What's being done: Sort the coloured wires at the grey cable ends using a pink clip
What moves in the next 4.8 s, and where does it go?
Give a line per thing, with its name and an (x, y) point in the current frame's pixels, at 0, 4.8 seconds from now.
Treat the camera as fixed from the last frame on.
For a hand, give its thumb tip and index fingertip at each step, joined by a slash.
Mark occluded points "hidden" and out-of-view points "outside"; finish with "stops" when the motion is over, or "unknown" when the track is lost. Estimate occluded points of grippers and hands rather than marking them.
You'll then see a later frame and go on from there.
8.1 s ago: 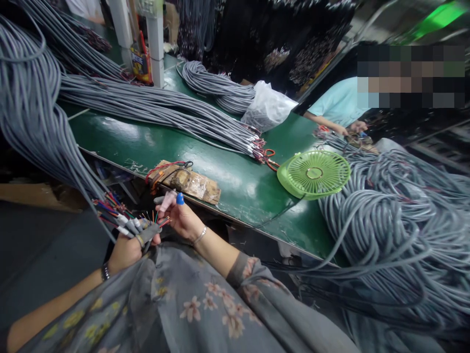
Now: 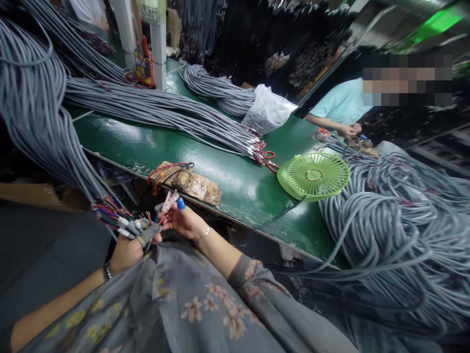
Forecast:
right hand: (171, 195)/(160, 212) (177, 187)/(168, 200)

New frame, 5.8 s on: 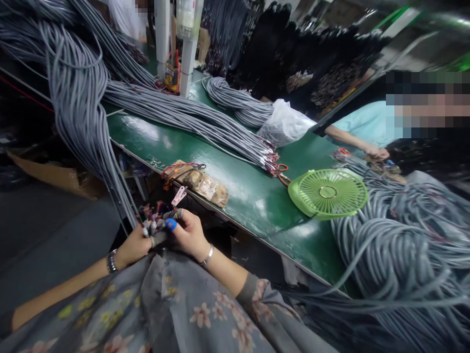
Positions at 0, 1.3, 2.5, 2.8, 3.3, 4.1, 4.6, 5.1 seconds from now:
bundle of grey cables with coloured wire ends: (87, 132) (95, 128) stops
left hand: (171, 237)/(167, 234) (175, 227)/(164, 233) (174, 221)/(164, 224) (173, 219)/(162, 224) (170, 220)/(160, 224) stops

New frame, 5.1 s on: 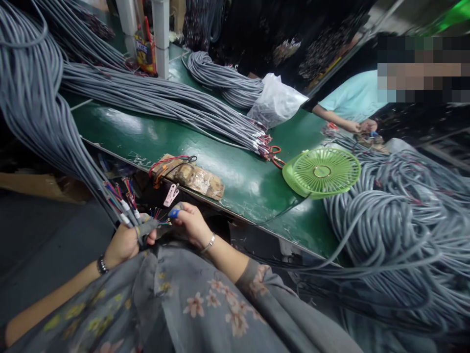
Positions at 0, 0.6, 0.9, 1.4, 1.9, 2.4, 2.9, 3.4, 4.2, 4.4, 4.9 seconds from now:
left hand: (164, 224)/(153, 232) (169, 231)/(155, 242) (166, 224)/(156, 229) (165, 217)/(158, 220) (169, 222)/(157, 228) (171, 221)/(159, 227) (171, 218)/(162, 226) (171, 218)/(160, 224) (171, 217)/(162, 223) (171, 220)/(161, 226) (171, 215)/(160, 220)
right hand: (165, 210)/(173, 216) (172, 192)/(179, 204) (168, 188)/(165, 204) (172, 177)/(165, 193) (176, 178)/(166, 196) (173, 184)/(170, 199) (174, 177)/(164, 193) (173, 180)/(164, 194) (177, 177)/(165, 192) (178, 178)/(164, 194) (172, 177)/(165, 192)

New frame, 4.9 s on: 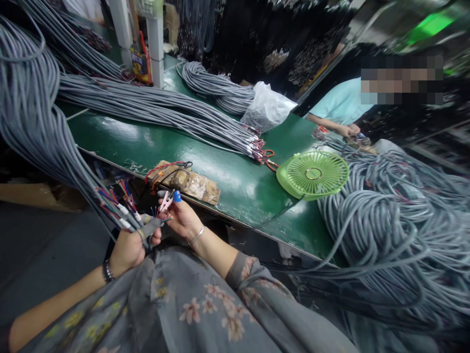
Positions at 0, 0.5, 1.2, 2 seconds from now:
left hand: (167, 221)/(156, 226) (164, 226)/(152, 231) (165, 220)/(154, 224) (172, 240)/(162, 247)
right hand: (168, 183)/(162, 197) (172, 183)/(162, 198) (165, 189)/(163, 198) (152, 233)/(159, 229)

